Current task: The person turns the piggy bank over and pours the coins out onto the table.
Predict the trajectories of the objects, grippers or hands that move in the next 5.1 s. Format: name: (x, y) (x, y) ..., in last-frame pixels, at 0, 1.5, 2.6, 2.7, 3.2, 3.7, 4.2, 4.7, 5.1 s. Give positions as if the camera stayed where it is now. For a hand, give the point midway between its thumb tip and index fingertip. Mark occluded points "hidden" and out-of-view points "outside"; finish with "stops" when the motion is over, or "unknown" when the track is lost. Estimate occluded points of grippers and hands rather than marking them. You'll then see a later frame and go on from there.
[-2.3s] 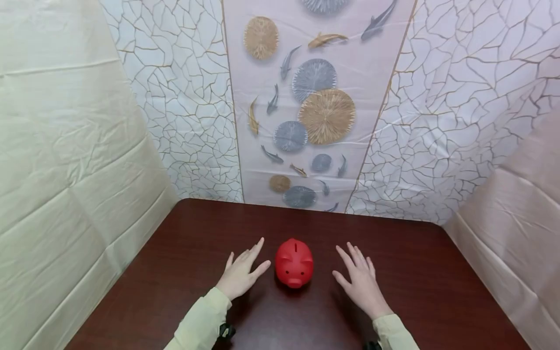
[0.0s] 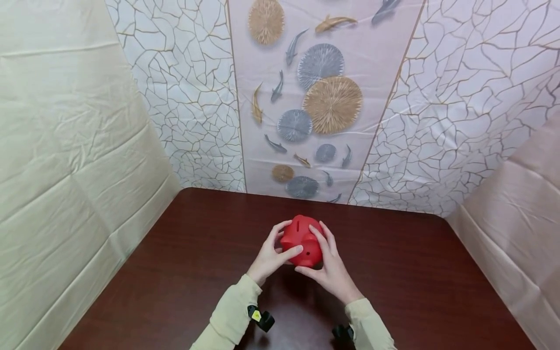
red piggy bank: (302, 241) (304, 247) (305, 256) (305, 255) (303, 248) stops
black round stopper: hidden hidden hidden hidden hidden (322, 239) (315, 242) (309, 236) (308, 238)
left hand: (302, 233) (293, 234) (303, 243) (301, 242) (296, 239) (298, 243) (303, 245) (299, 243) (298, 244)
right hand: (308, 246) (315, 247) (313, 258) (314, 256) (320, 248) (319, 251) (313, 254) (319, 250) (317, 251)

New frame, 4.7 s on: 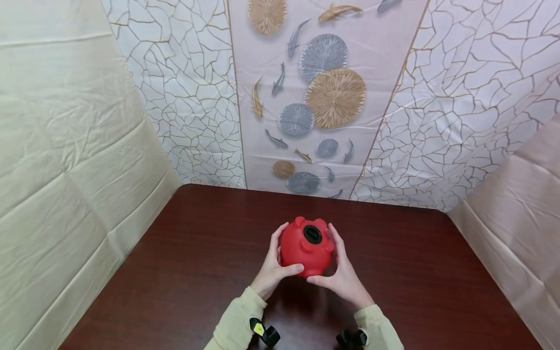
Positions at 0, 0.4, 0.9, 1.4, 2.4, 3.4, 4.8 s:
red piggy bank: (306, 247) (306, 248) (302, 249) (298, 251) (300, 262) (303, 271) (303, 274)
black round stopper: (312, 234) (311, 236) (303, 236) (297, 240) (306, 249) (308, 258) (308, 260)
left hand: (302, 241) (300, 242) (298, 240) (301, 241) (313, 250) (312, 256) (310, 258)
right hand: (322, 248) (320, 249) (313, 250) (308, 253) (313, 250) (313, 258) (315, 258)

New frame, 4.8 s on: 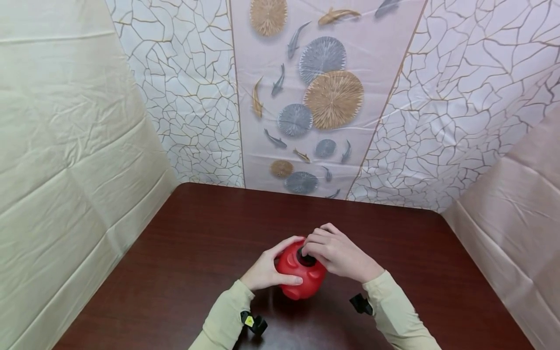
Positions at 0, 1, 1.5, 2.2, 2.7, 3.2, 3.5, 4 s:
red piggy bank: (301, 270) (286, 254) (284, 253) (284, 255) stops
black round stopper: (306, 257) (319, 246) (328, 244) (344, 248) (362, 249) (368, 256) (367, 260) (365, 268)
left hand: (308, 255) (291, 241) (288, 240) (289, 242) stops
right hand: (313, 255) (322, 244) (332, 241) (349, 246) (366, 247) (372, 253) (371, 257) (369, 265)

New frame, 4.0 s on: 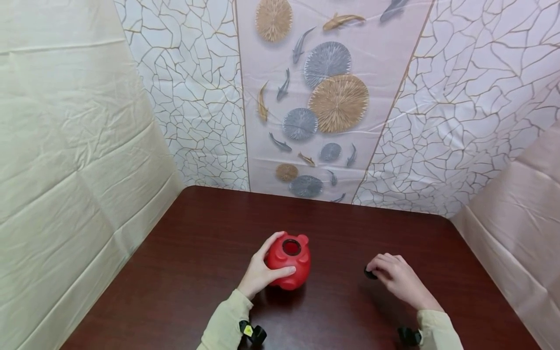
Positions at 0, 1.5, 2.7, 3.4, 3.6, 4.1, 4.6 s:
black round stopper: (371, 273) (370, 287) stops
right hand: (374, 270) (373, 286) (358, 260) (322, 249) (317, 249) (312, 249) (313, 254)

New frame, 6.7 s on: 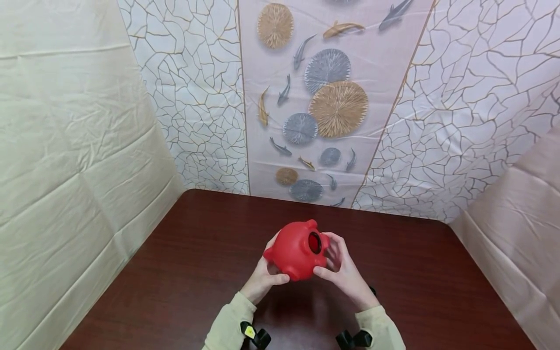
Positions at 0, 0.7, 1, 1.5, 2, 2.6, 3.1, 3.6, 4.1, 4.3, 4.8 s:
red piggy bank: (297, 250) (296, 250) (297, 246) (306, 249) (309, 253) (307, 259) (312, 244) (312, 244) (304, 238) stops
left hand: (293, 251) (290, 248) (293, 243) (301, 246) (307, 250) (314, 259) (308, 243) (309, 243) (301, 237) stops
right hand: (324, 248) (322, 248) (324, 246) (326, 247) (323, 253) (315, 257) (320, 244) (320, 244) (316, 240) stops

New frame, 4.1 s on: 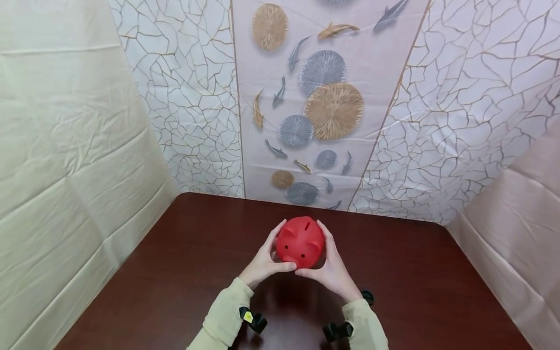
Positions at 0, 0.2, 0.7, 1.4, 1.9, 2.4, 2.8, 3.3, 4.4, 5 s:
left hand: (297, 240) (297, 240) (299, 243) (305, 255) (304, 255) (301, 245) (294, 239) (295, 240) (297, 242) (291, 234)
right hand: (312, 244) (311, 243) (315, 242) (313, 245) (312, 244) (319, 239) (323, 234) (321, 236) (316, 238) (317, 236)

